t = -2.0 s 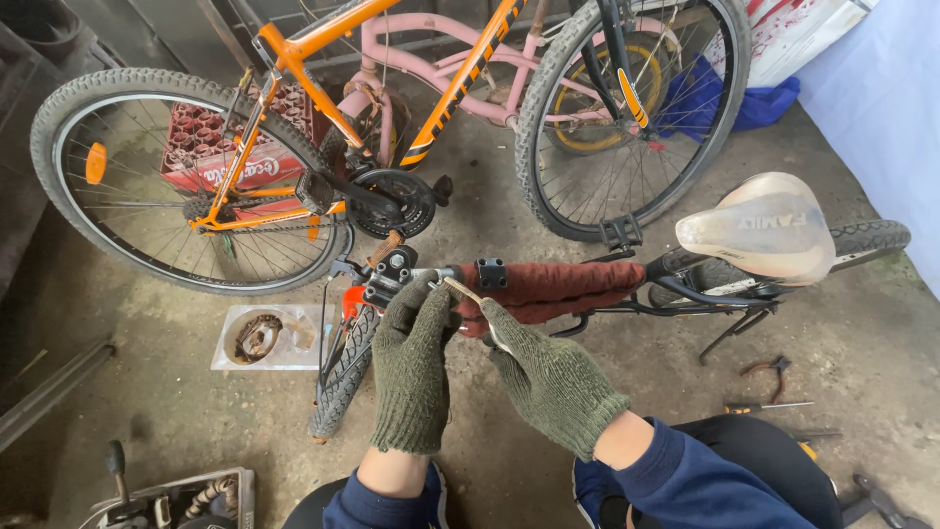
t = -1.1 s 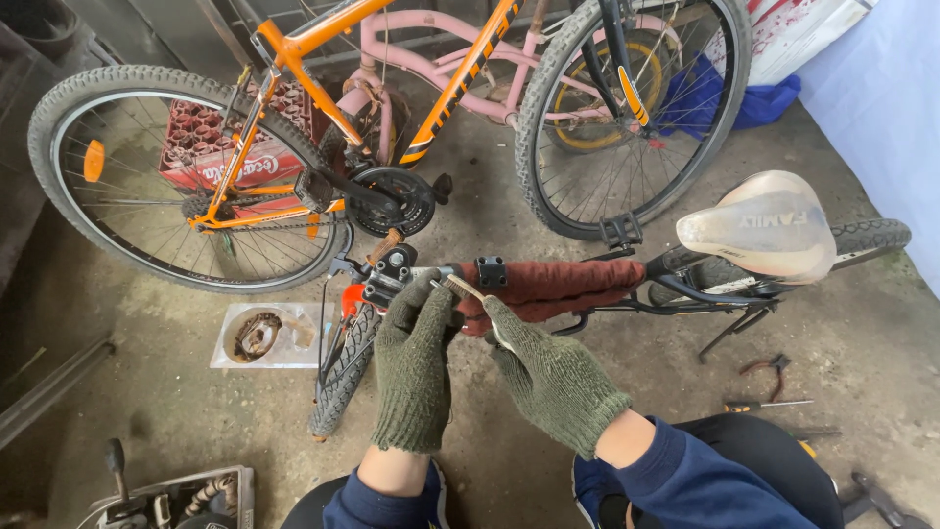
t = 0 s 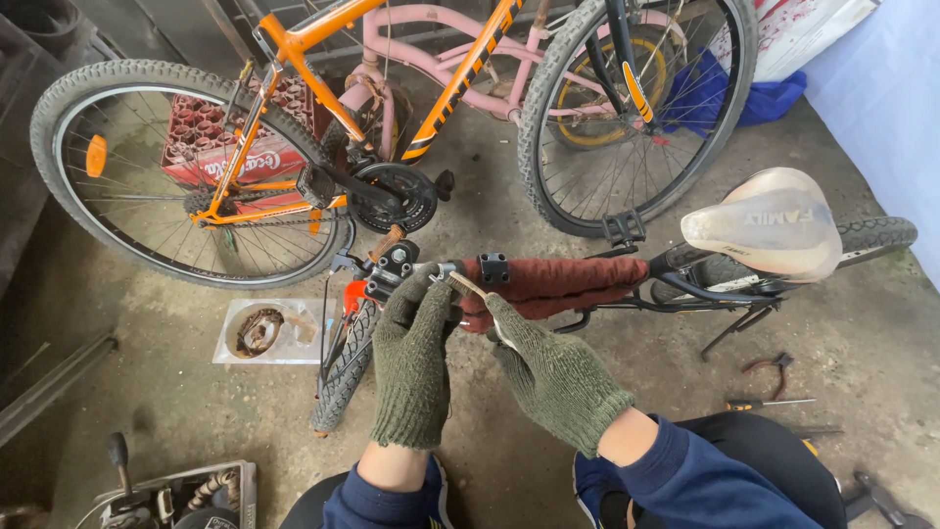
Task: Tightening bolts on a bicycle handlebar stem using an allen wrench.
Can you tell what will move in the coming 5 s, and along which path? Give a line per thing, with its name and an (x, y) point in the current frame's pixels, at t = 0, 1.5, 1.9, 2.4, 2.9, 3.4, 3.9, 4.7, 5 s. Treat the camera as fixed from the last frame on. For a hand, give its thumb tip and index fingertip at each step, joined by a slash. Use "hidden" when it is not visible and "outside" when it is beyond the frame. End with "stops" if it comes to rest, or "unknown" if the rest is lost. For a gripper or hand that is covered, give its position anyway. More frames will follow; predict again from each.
small stem bolt: (436, 278) (459, 286) (431, 275) (436, 275) (432, 276) (436, 276) (427, 281) (440, 283) (464, 284)
left hand: (441, 289)/(448, 271) (468, 300)/(463, 273) (437, 287)/(438, 262) (443, 289)/(445, 269) (441, 292)/(433, 266) (439, 290)/(441, 264) (425, 295)/(422, 274) (434, 298)/(434, 288) (456, 302)/(452, 298)

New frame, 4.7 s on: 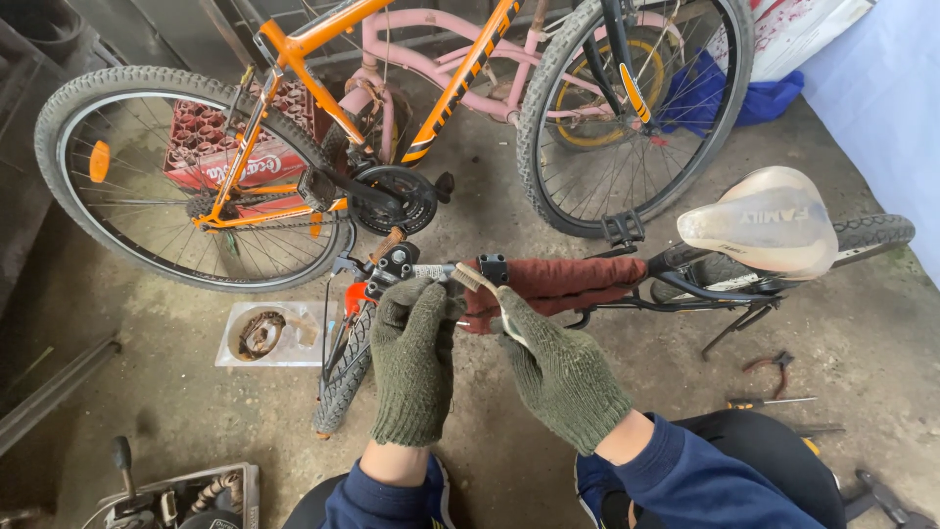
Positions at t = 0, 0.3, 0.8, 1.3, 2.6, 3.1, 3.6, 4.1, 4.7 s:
small stem bolt: (439, 282) (463, 283) (449, 280) (443, 277) (457, 285) (454, 278) (440, 278) (434, 280) (445, 277)
left hand: (433, 297)/(433, 288) (455, 301)/(451, 297) (455, 294)/(466, 282) (446, 290)/(460, 280) (455, 300)/(463, 287) (462, 300)/(457, 284) (452, 297)/(449, 270) (439, 293)/(440, 268) (451, 301)/(449, 270)

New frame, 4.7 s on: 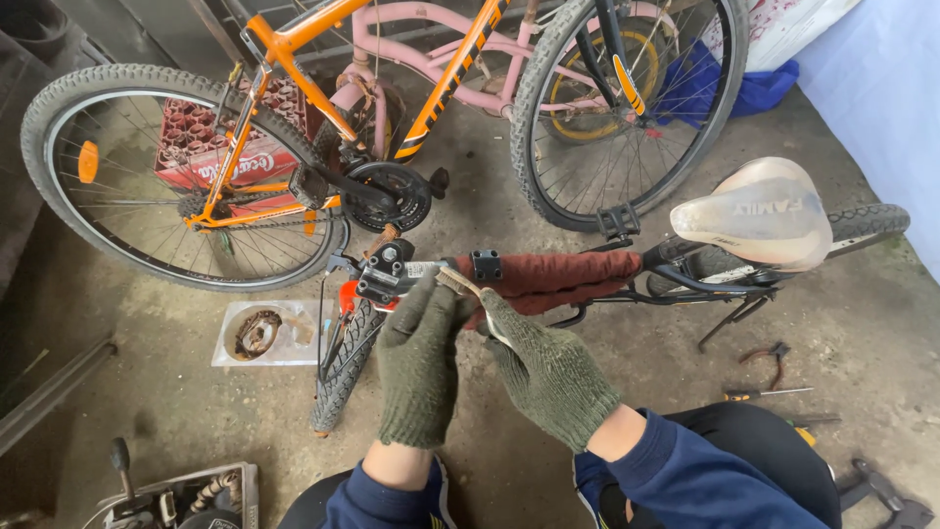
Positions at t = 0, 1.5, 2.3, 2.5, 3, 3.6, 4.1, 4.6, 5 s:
small wire brush: (483, 297) (481, 299) (480, 299) (478, 301) (476, 310) (485, 329) (494, 329) stops
left hand: (445, 299)/(443, 267) (440, 294)/(439, 268) (429, 294)/(425, 264) (426, 289)/(421, 260) (423, 290)/(413, 259) (432, 290)/(416, 265) (443, 294)/(440, 274) (447, 308)/(439, 274) (452, 308)/(442, 267)
right hand: (496, 352)/(488, 294) (496, 354)/(488, 291) (500, 354)/(485, 296) (495, 357)/(482, 296) (480, 362)/(476, 304) (503, 355)/(485, 314) (516, 353)/(495, 319) (522, 350)/(502, 325) (518, 354)/(497, 327)

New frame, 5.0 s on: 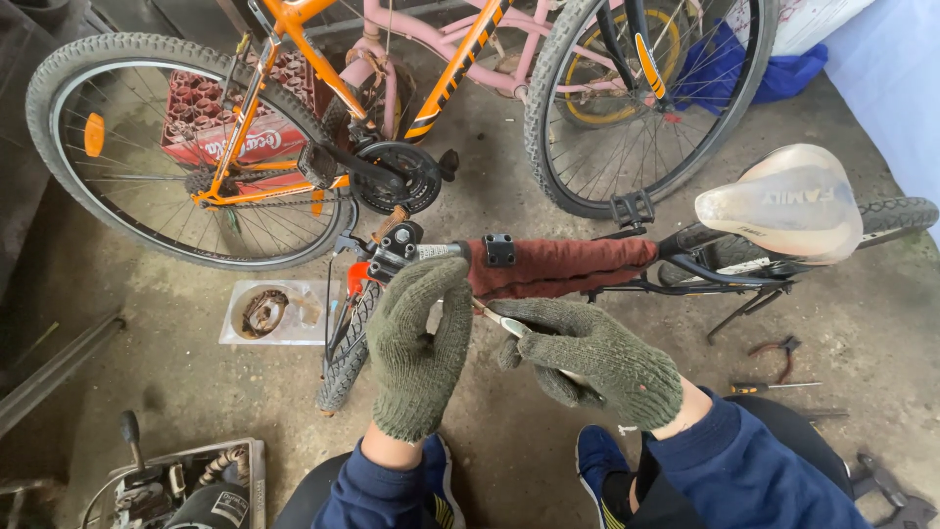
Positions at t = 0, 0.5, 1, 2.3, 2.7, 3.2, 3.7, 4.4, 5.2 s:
small wire brush: (505, 322) (514, 307) (499, 299) (491, 289) (496, 286) (497, 285) (495, 287) (497, 324) (514, 331)
small stem bolt: (464, 271) (467, 270) (456, 261) (432, 260) (451, 263) (456, 266) (454, 268) hidden hidden
left hand: (465, 294)/(455, 252) (468, 274)/(461, 257) (464, 284)/(457, 261) (434, 278)/(429, 250) (457, 282)/(460, 259) (461, 286)/(459, 255) (459, 288)/(459, 258) (471, 285)/(467, 261) (440, 280)/(430, 256)
right hand: (530, 343)/(508, 315) (537, 337)/(516, 304) (505, 347)/(498, 293) (510, 345)/(497, 285) (511, 339)/(500, 284) (513, 338)/(501, 284) (511, 339)/(498, 285) (497, 351)/(485, 300) (541, 351)/(524, 321)

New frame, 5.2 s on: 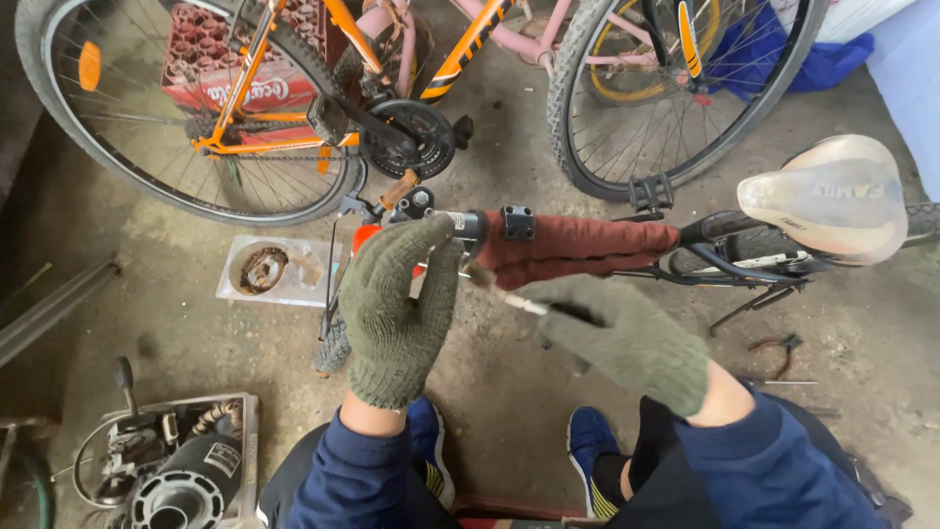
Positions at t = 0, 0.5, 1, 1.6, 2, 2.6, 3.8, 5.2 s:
small wire brush: (521, 303) (464, 344) (434, 320) (444, 322) (452, 329) (448, 334) (365, 320) (365, 320)
small stem bolt: hidden (346, 212) (311, 204) (329, 208) (334, 208) (338, 208) (457, 248) (418, 248)
left hand: (451, 241)/(442, 213) (357, 228)/(333, 195) (316, 208)/(296, 192) (316, 214)/(313, 198) (322, 213)/(317, 198) (331, 213)/(325, 200) (437, 262)/(428, 241) (337, 203)/(354, 200)
right hand: (548, 325)/(532, 293) (494, 369)/(473, 347) (446, 339)/(458, 329) (453, 340)/(462, 325) (476, 352)/(462, 331) (465, 346)/(468, 340) (460, 276)/(455, 240) (436, 262)/(413, 239)

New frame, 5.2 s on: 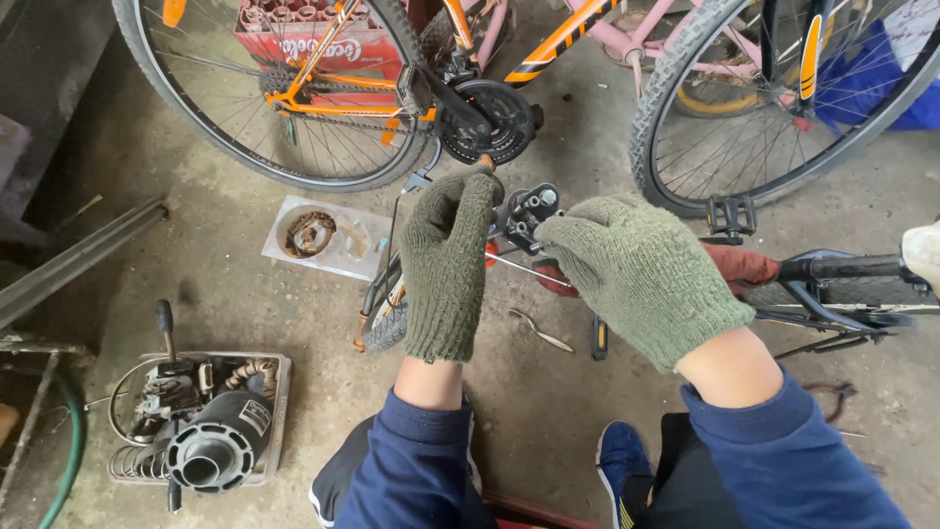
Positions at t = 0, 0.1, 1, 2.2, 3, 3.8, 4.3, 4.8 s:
silver allen wrench: (524, 269) (524, 269) (524, 269) (524, 269) (501, 260) (483, 288) (579, 255) (593, 241)
left hand: (483, 186)/(493, 183) (484, 189)/(494, 184) (524, 260)/(518, 194) (535, 252)/(524, 201) (460, 192)/(434, 172) (405, 175)/(396, 164) (555, 265)/(574, 233) (540, 260)/(536, 209)
right hand: (569, 264)/(548, 236) (569, 269)/(542, 238) (556, 252)/(544, 228) (585, 285)/(573, 259) (539, 287)/(545, 282) (533, 317)/(527, 281) (627, 300)/(624, 271) (627, 292)/(611, 252)

